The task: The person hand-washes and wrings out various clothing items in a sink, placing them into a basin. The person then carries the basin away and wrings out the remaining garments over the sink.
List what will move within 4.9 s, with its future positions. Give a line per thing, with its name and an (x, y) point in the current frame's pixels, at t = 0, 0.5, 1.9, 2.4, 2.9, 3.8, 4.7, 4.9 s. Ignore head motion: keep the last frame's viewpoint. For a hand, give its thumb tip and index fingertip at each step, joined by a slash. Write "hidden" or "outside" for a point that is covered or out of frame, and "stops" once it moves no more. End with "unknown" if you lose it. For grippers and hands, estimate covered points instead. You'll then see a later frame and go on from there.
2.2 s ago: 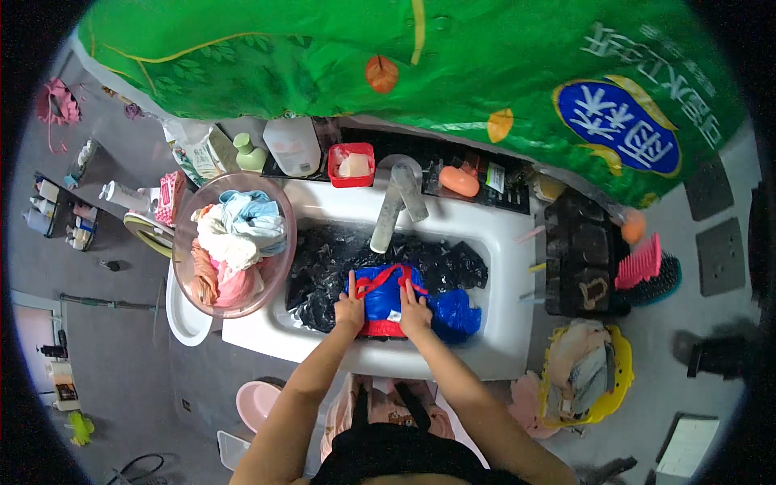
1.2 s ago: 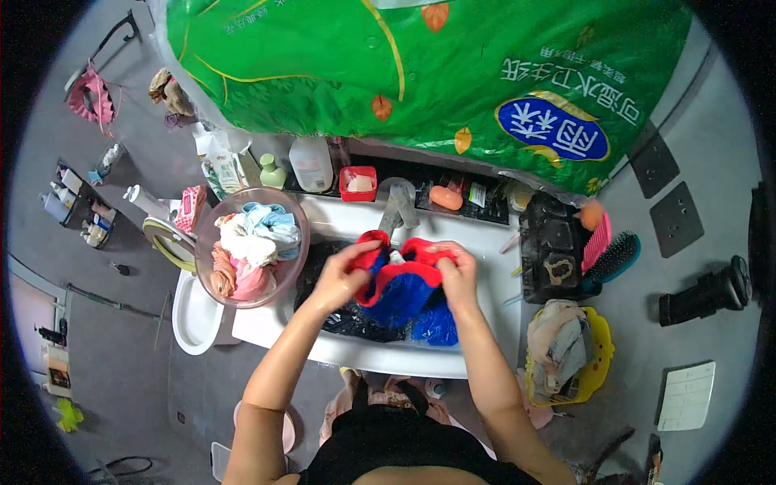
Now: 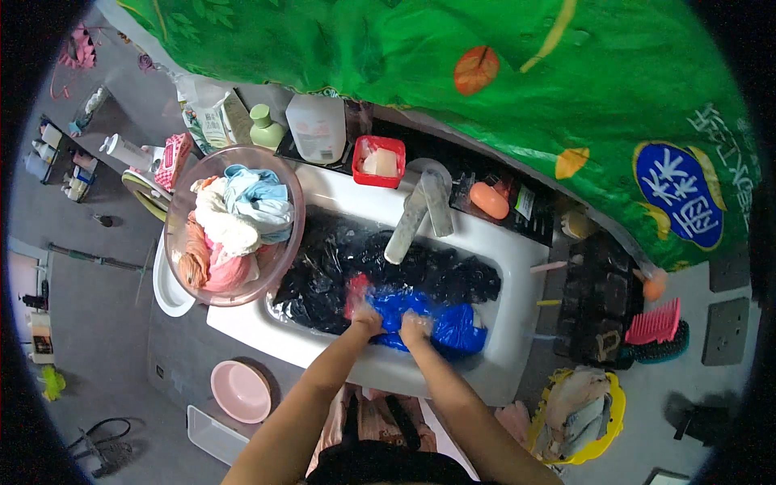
blue garment with red trim: (390, 310) (385, 311) (386, 328) (376, 313) (373, 326) (247, 245) (245, 251) (245, 251)
blue garment with red and white print: (458, 329) (458, 329) (458, 329) (458, 329) (458, 329) (458, 329) (443, 332) (435, 330)
left hand: (384, 337)/(381, 308) (356, 290)/(361, 289) (388, 305)/(391, 295) (404, 326)/(392, 326) (375, 293)/(387, 308) (244, 272)/(236, 257) (319, 318)/(325, 312) (394, 322)/(395, 318)
right hand: (402, 330)/(406, 321) (395, 310)/(400, 291) (399, 300)/(374, 305) (408, 288)/(377, 298) (379, 322)/(373, 313) (267, 232)/(289, 212) (414, 317)/(421, 302) (438, 320)/(450, 315)

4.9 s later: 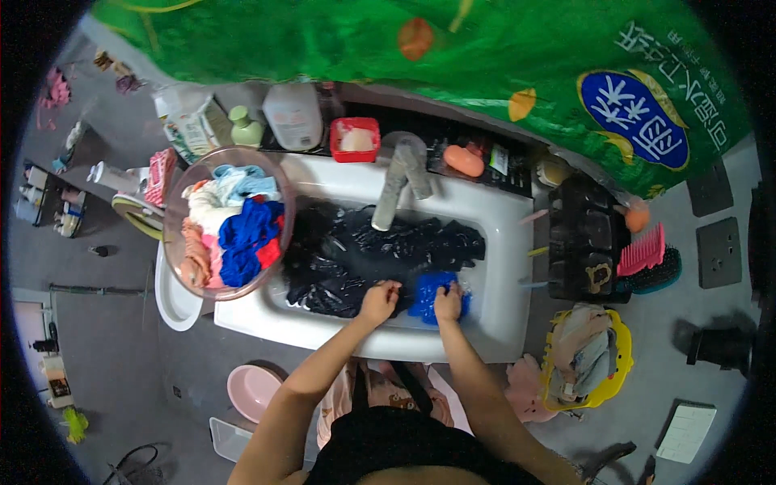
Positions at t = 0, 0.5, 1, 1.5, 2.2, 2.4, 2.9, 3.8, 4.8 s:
blue garment with red and white print: (434, 297) (386, 289) (400, 287) (393, 280) (388, 280) (388, 286) (383, 288) (368, 295) (361, 303)
left hand: (393, 293)/(394, 289) (346, 267)/(339, 262) (371, 266)/(364, 271) (339, 255)/(324, 267) (391, 286)/(381, 249) (371, 271)/(370, 263) (394, 302)/(379, 300) (333, 271)/(355, 262) (373, 280)/(382, 289)
right hand: (436, 287)/(447, 281) (433, 279)/(443, 268) (433, 263)/(435, 274) (457, 255)/(458, 267) (398, 308)/(408, 278) (414, 287)/(417, 279) (405, 266)/(375, 283) (390, 283)/(367, 285) (367, 306)/(363, 296)

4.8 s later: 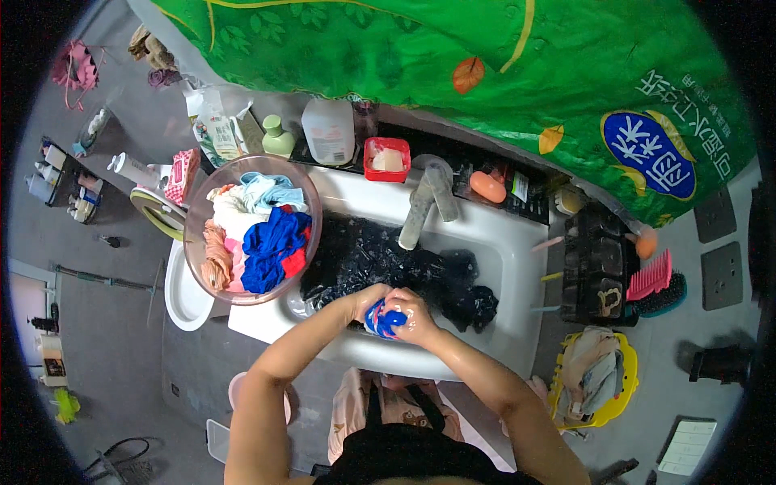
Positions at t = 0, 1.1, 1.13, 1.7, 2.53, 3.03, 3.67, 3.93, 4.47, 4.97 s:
blue garment with red and white print: (384, 319) (226, 230) stops
long black garment: (440, 280) (440, 280) (440, 280) (433, 294) (423, 296) (413, 299) (422, 290) (431, 295) (430, 314) (402, 298)
left hand: (398, 297)/(406, 307) (240, 258)/(200, 250) (241, 264)/(202, 256) (402, 292)/(410, 272) (361, 296)/(375, 274) (352, 299)/(361, 273) (397, 310)/(400, 296) (412, 313)/(408, 282) (426, 311)/(430, 304) (350, 281)/(377, 289)
right hand: (392, 322)/(389, 312) (379, 290)/(381, 277) (388, 291)/(392, 276) (445, 328)/(442, 320) (452, 302)/(458, 285) (476, 291)/(477, 280) (433, 305)/(430, 297) (439, 297)/(437, 289) (421, 303)/(450, 276) (439, 280)/(437, 261)

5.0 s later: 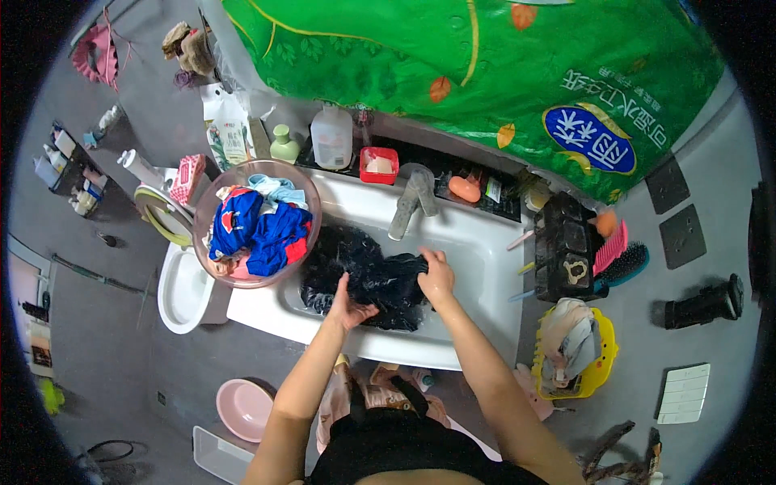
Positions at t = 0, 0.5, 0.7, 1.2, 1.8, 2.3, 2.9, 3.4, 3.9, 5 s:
long black garment: (392, 284) (401, 282) (403, 288) (386, 290) (397, 300) (383, 313) (343, 275) (261, 215) (258, 223) (258, 223)
black garment: (332, 266) (332, 266) (332, 266) (332, 266) (332, 266) (332, 266) (332, 266) (332, 266) (357, 276) (365, 301)
left hand: (346, 270)/(369, 283) (376, 266)/(406, 261) (392, 270)/(408, 271) (381, 270)/(393, 274) (388, 277)/(406, 281) (377, 301)/(381, 305) (347, 279)/(332, 263) (267, 248)/(264, 212) (306, 289)/(311, 279) (367, 310)/(357, 306)
right hand: (425, 272)/(423, 254) (413, 304)/(415, 289) (419, 309)/(414, 298) (387, 309)/(393, 300) (416, 288)/(384, 291) (392, 281)/(387, 275) (352, 263)/(357, 245) (279, 210)/(284, 203) (371, 279)/(387, 256) (385, 287)/(389, 273)

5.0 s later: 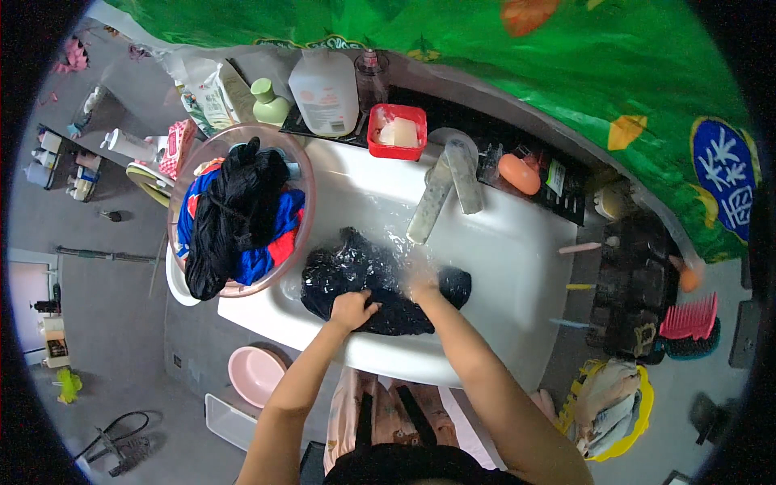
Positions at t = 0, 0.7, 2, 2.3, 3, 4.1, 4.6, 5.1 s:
black garment: (378, 289) (408, 289) (395, 291) (401, 305) (397, 307) (325, 311) (165, 211) (199, 185)
left hand: (379, 304)/(367, 297) (397, 300)/(390, 258) (359, 275)/(367, 273) (378, 266)/(416, 259) (376, 305)/(373, 284) (320, 269)/(326, 268) (158, 234)/(155, 228) (197, 207)/(196, 194)
right hand: (404, 271)/(409, 253) (415, 304)/(436, 275) (430, 282)/(419, 280) (419, 300)/(396, 298) (418, 288)/(402, 278) (339, 333)/(324, 319) (179, 250)/(174, 208) (255, 233)/(252, 204)

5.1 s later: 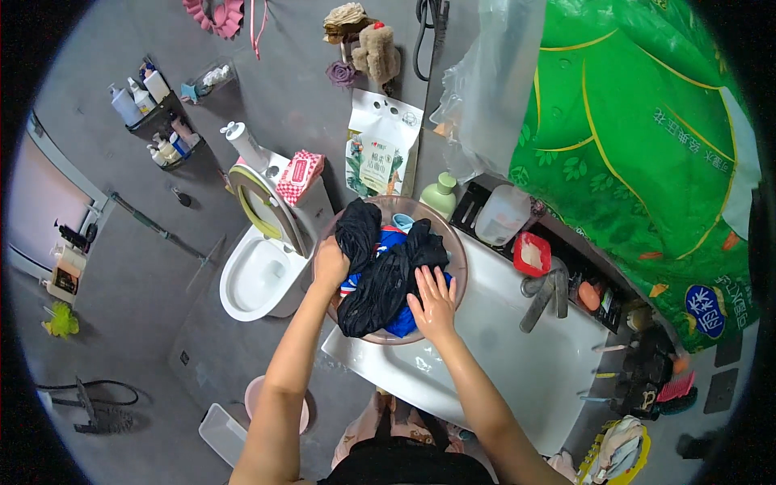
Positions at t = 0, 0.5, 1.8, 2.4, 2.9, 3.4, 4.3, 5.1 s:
black garment: (358, 233) (297, 433) (297, 433) (297, 433) (297, 433) (297, 433) hidden hidden
translucent pink basin: (390, 269) (395, 286) (329, 445) (332, 417) (322, 409) (310, 418) (310, 418) hidden
left hand: (344, 249)/(343, 236) (328, 265)/(329, 261) (311, 464)/(311, 466) (326, 440)/(323, 438) (315, 432)/(315, 432) (321, 448)/(324, 447) (389, 405)/(392, 402) (615, 451)/(631, 420)
right hand: (417, 297)/(423, 274) (462, 302)/(462, 297) (359, 418)/(358, 418) (356, 396)/(355, 394) (345, 395)/(341, 388) (354, 412)/(351, 407) (441, 419)/(441, 411) (609, 466)/(619, 459)

